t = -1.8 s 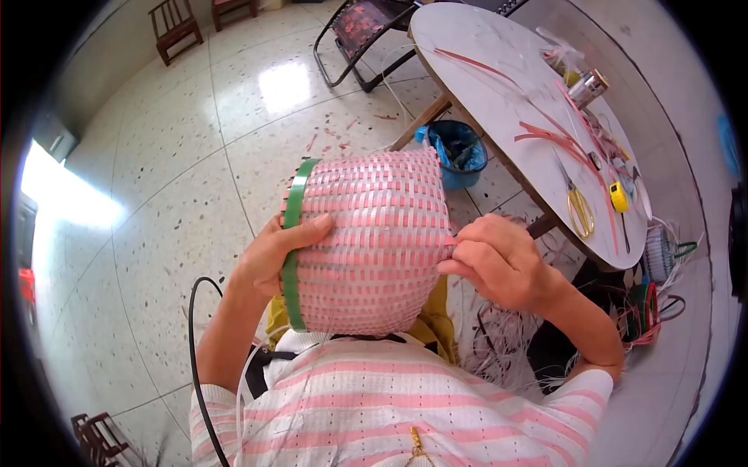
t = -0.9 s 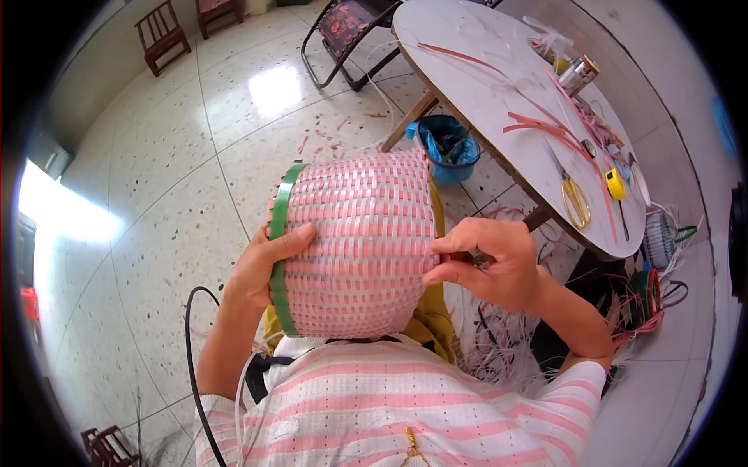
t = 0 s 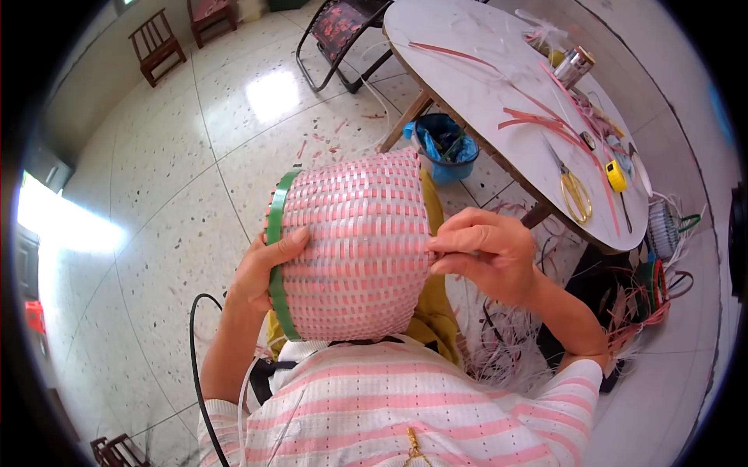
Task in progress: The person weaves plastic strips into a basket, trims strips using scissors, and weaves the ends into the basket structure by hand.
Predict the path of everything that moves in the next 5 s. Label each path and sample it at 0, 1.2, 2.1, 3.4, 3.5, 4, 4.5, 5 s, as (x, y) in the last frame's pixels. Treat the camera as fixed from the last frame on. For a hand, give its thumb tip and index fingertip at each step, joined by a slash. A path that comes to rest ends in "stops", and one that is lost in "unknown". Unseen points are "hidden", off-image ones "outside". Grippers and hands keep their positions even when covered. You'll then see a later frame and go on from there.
pink and white woven basket with green rim: (348, 248) (353, 245) (352, 251) (377, 273) stops
gold-handled scissors: (568, 180) (568, 180) (568, 180) (565, 172) (567, 169) (482, 244) (472, 247) (474, 247)
long pink plastic strip: (570, 137) (570, 137) (586, 153) (410, 258) (408, 254) (417, 254) (408, 250) (405, 260)
left hand: (300, 229)/(310, 215) (309, 236)/(313, 215) (286, 230)/(311, 212) (423, 177)/(431, 186) (422, 177)/(434, 188) (430, 188)/(439, 199) (432, 193)/(439, 202) (425, 184)/(435, 207)
right hand: (434, 264)/(442, 247) (444, 263)/(445, 264) (525, 144)/(517, 134) (578, 203)/(578, 184) (576, 190)/(580, 178) (465, 262)/(478, 259) (453, 262)/(471, 259) (453, 262)/(469, 250)

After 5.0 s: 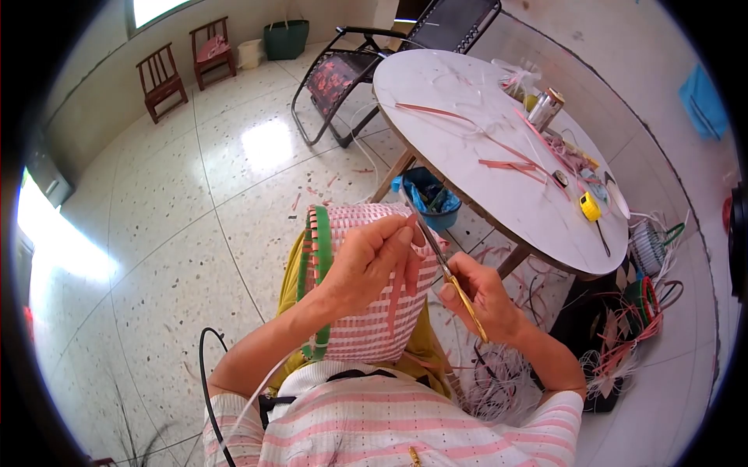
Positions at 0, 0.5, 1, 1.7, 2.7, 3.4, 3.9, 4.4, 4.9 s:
pink and white woven basket with green rim: (365, 315) (365, 315) (365, 315) (365, 281) (356, 283) (355, 285) stops
gold-handled scissors: (452, 280) (485, 259) (523, 189) (528, 199) stops
long pink plastic strip: (395, 298) (392, 297) (435, 282) (452, 252) (443, 256) (438, 263) (439, 274) (438, 281) (434, 290)
left hand: (408, 231)/(418, 249) (409, 230)/(417, 250) (410, 242)/(418, 239) (330, 264)/(295, 245) (324, 283)/(328, 260) (322, 289)/(327, 267) (321, 298)/(325, 274) (319, 303)/(322, 277) (319, 309)/(324, 281)
right hand: (435, 293)/(449, 284) (461, 253)/(477, 256) (514, 199)/(515, 197) (463, 255)/(459, 257) (451, 264)/(444, 261) (440, 271)/(441, 277) (445, 279)/(451, 285) (452, 282)/(454, 288) (447, 291)/(449, 296)

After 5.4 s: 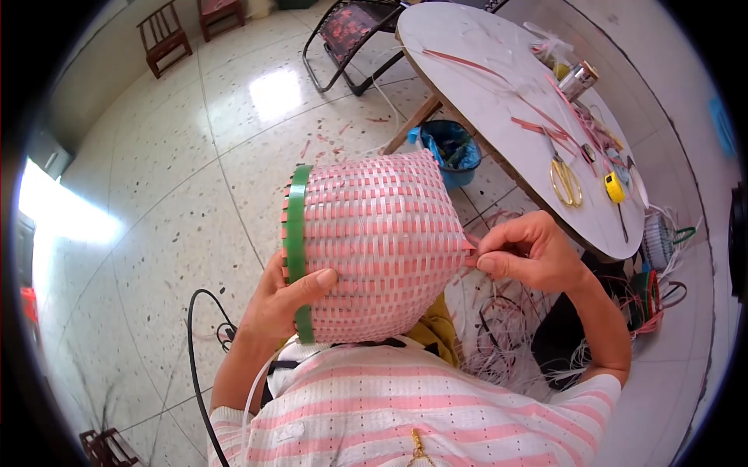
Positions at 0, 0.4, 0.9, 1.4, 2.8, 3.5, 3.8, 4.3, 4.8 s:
left hand: (328, 273)/(332, 240) (335, 271)/(337, 237) (332, 269)/(333, 235) (338, 271)/(344, 239) (339, 271)/(347, 234) (338, 269)/(345, 236) (340, 275)/(346, 237) (340, 279)/(348, 247) (342, 279)/(346, 245)
right hand: (483, 264)/(482, 266) (481, 260)/(480, 260) (472, 260)/(475, 263) (479, 262)/(479, 259) (475, 254)/(478, 254) (469, 258)/(473, 256) (477, 261)/(478, 257) (468, 264)/(468, 261) (478, 259)/(476, 255)

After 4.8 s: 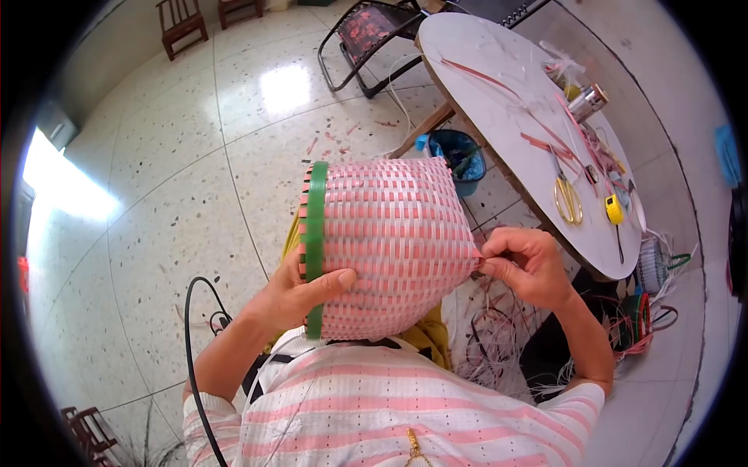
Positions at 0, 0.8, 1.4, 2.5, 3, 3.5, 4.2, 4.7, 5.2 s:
pink and white woven basket with green rim: (388, 249) (385, 247) (386, 248) (379, 246) (382, 243) (407, 245) (402, 251) (395, 244) (399, 242)
long pink plastic strip: (480, 259) (488, 215) (476, 251) (463, 278) (462, 272) (486, 254) (479, 205) (418, 219) (427, 209)
left hand: (352, 275)/(355, 242) (351, 269)/(359, 238) (354, 274)/(362, 244) (365, 275)/(308, 170) (367, 271)/(322, 180) (415, 229)/(439, 200) (433, 179)/(441, 175) (343, 244)/(365, 220) (357, 236)/(379, 212)
right hand: (484, 265)/(483, 262) (481, 257)/(491, 256) (483, 262)/(492, 259) (473, 290)/(476, 284) (472, 284)/(478, 279) (506, 262)/(503, 254) (484, 273)/(495, 260) (557, 224)/(562, 208) (568, 201)/(573, 192)

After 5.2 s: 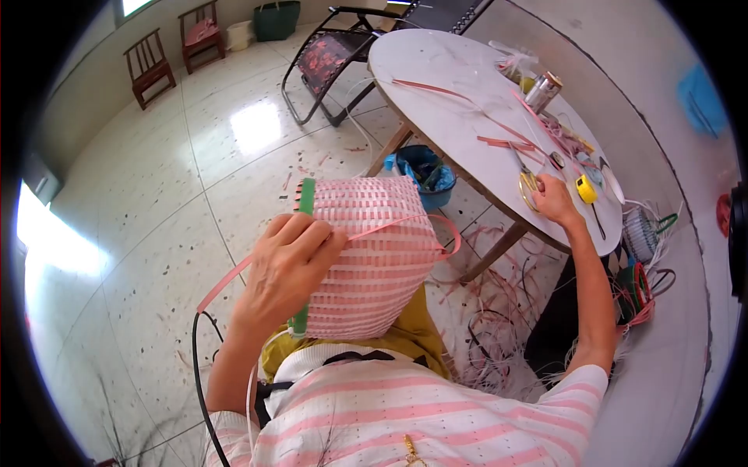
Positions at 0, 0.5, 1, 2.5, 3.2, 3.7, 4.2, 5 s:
pink and white woven basket with green rim: (365, 259) (362, 257) (361, 256) (369, 255) (388, 261) (377, 258) stops
gold-handled scissors: (527, 179) (507, 235) (440, 321) (483, 205) (533, 214) (540, 199) (518, 249) (551, 210)
long pink plastic strip: (386, 225) (378, 228) (386, 233) (405, 219) (466, 249) (480, 205) (472, 236) (473, 236)
left hand: (327, 260)/(342, 235) (329, 252)/(335, 232) (327, 263)/(339, 240) (360, 263)/(374, 251) (388, 249)/(385, 232) (500, 226)/(494, 204) (490, 196)/(498, 195) (485, 194)/(490, 201)
right hand: (535, 192)/(538, 182) (518, 238)/(502, 262) (440, 327)/(448, 343) (446, 234)/(451, 234) (518, 206)/(517, 218) (492, 226)/(511, 220) (499, 262)/(507, 256) (531, 215)/(542, 231)

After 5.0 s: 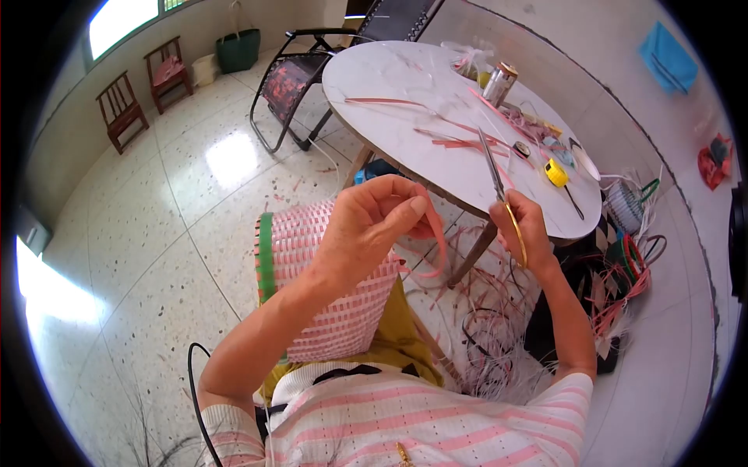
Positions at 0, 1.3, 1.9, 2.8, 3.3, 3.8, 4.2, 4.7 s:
pink and white woven basket with green rim: (325, 280) (325, 280) (325, 280) (320, 278) (316, 282) (310, 282) (306, 279) (303, 281)
gold-handled scissors: (504, 201) (478, 258) (481, 258) (504, 176) (505, 184) stops
long pink plastic strip: (439, 239) (443, 257) (435, 265) (442, 266) (436, 280) (403, 286) (404, 291) (404, 293)
left hand: (422, 199)/(431, 204) (439, 228)/(443, 221) (440, 225)/(448, 241) (278, 265)/(247, 236) (270, 284)/(274, 273) (270, 288)/(274, 275) stops
right hand: (485, 210)/(502, 224) (452, 275)/(484, 271) (453, 284)/(488, 262) (492, 196)/(495, 200) (467, 194)/(451, 213) (392, 278)/(391, 279) (389, 279)/(387, 273) (382, 280)/(390, 279)

